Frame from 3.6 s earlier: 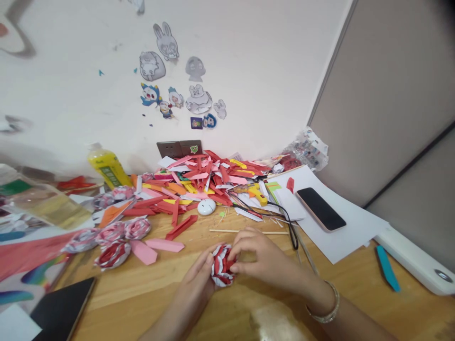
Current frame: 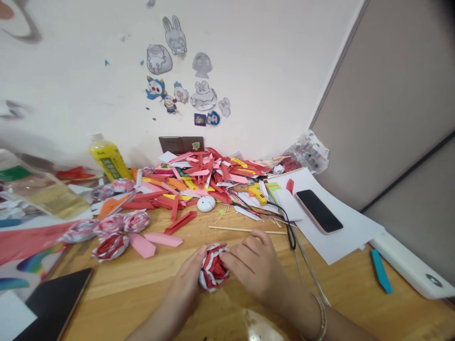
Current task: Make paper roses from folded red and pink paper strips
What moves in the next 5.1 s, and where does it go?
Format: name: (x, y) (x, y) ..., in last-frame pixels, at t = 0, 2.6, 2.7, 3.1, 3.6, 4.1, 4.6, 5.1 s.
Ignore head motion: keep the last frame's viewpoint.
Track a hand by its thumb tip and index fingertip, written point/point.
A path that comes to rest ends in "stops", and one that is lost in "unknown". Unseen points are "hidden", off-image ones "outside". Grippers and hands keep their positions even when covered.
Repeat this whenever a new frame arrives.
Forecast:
right hand: (230, 260)/(223, 259) (225, 263)/(225, 267) (223, 264)/(226, 269) (220, 270)/(227, 271) (221, 277)/(223, 274) (230, 263)/(225, 260) (227, 257)/(231, 261) (227, 253)/(229, 256)

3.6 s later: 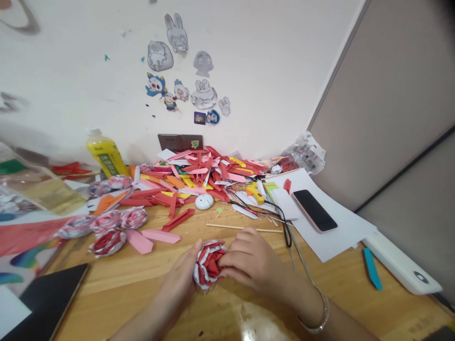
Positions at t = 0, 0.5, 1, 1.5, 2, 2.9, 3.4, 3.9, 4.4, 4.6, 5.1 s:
red and white paper rose: (209, 265) (210, 264) (214, 264) (214, 265) (214, 263) (215, 259) (215, 256) (217, 256) (216, 257) (213, 255) (212, 254)
left hand: (207, 237)/(221, 243) (203, 244)/(213, 238) (207, 248)/(218, 241) (207, 245)/(220, 240) (208, 243)/(220, 238) (206, 244)/(218, 236) (212, 251)/(218, 236) (212, 253)/(219, 237) (210, 249)/(217, 236) (202, 240)/(213, 233) (202, 242)/(212, 233)
right hand: (218, 272)/(220, 269) (227, 258)/(223, 256) (225, 252)/(228, 257) (225, 249)/(227, 252) (227, 252)/(226, 253) (219, 266)/(221, 267) (220, 259)/(221, 263) (225, 256)/(223, 264) (223, 259)/(222, 255) (232, 248)/(232, 256) (220, 263)/(218, 268)

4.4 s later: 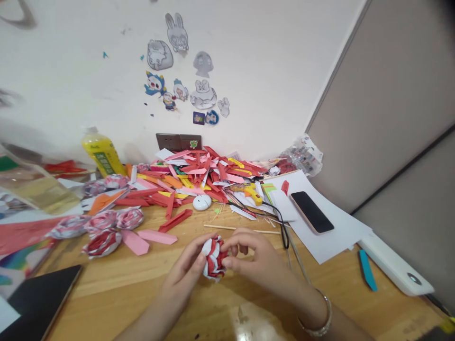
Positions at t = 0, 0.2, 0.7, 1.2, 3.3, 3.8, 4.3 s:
red and white paper rose: (214, 259) (211, 257) (210, 256) (211, 258) (201, 265) (204, 274) (203, 276)
wooden toothpick: hidden (227, 249) hidden hidden (225, 258) (264, 259) (264, 259)
left hand: (208, 251)/(215, 238) (199, 242)/(211, 234) (200, 244)/(210, 235) (201, 245)/(210, 234) (200, 245)/(210, 241) (198, 249)/(213, 255) (201, 251)/(214, 256)
right hand: (221, 261)/(220, 256) (230, 249)/(230, 258) (217, 265)/(216, 270) (213, 269)/(218, 269) (227, 259)/(225, 267) (211, 270)/(226, 278) (210, 266)/(227, 275)

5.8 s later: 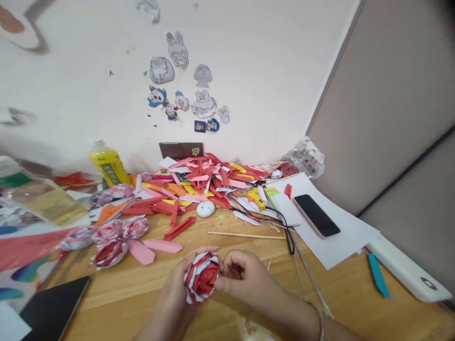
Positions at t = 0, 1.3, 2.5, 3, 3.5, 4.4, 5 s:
red and white paper rose: (202, 278) (195, 265) (104, 260) (97, 259) stops
red and white paper rose: (110, 254) (110, 254) (63, 271) (56, 271) stops
left hand: (199, 250)/(212, 247) (188, 243)/(194, 239) (188, 241)/(198, 242) (194, 243)/(200, 244) (200, 245)/(204, 251) (210, 283)/(225, 285) (215, 292)/(216, 305)
right hand: (210, 286)/(226, 280) (205, 277)/(191, 249) (102, 268)/(102, 250) (133, 233)/(132, 219) (139, 234)/(137, 218) (211, 269)/(204, 270) (209, 284)/(196, 288)

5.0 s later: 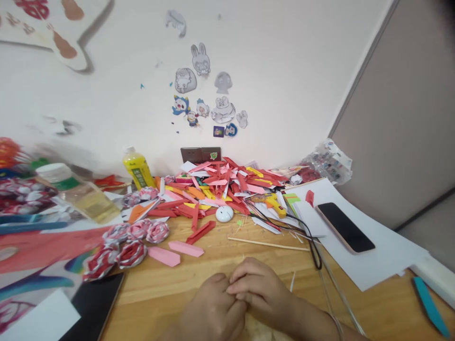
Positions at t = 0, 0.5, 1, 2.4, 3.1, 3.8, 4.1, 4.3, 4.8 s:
folded red paper strip: (201, 232) (201, 232) (201, 232) (202, 233) (199, 244) (197, 243) (197, 246) (198, 248) (192, 241)
left hand: (240, 301)/(241, 314) (230, 290)/(243, 291) (224, 278)/(228, 289) (204, 241)/(206, 242) (197, 238)/(199, 248) (199, 240)/(197, 247) (194, 239)/(191, 245) (191, 235)/(192, 240) (202, 235)/(204, 239)
right hand: (236, 293)/(222, 295) (212, 263)/(212, 250) (207, 245)/(204, 246) (215, 230)/(212, 232) (206, 244)/(195, 241) (206, 242)/(197, 242) (205, 251)/(187, 245) (202, 254)/(188, 249) (206, 244)/(204, 245)

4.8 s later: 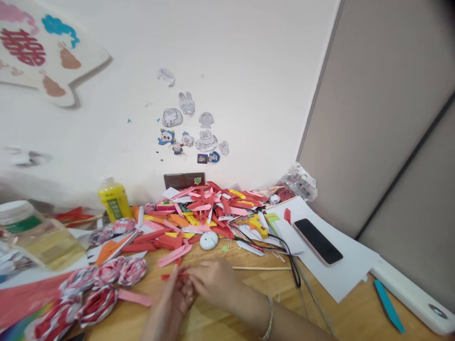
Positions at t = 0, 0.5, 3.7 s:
folded red paper strip: (174, 277) (191, 283) (203, 263)
folded white paper strip: (250, 248) (243, 248) (184, 272)
left hand: (186, 268)/(187, 273) (197, 272)/(198, 292) (193, 272)/(197, 279)
right hand: (190, 278)/(188, 281) (250, 245)/(247, 246) (219, 258)/(208, 258)

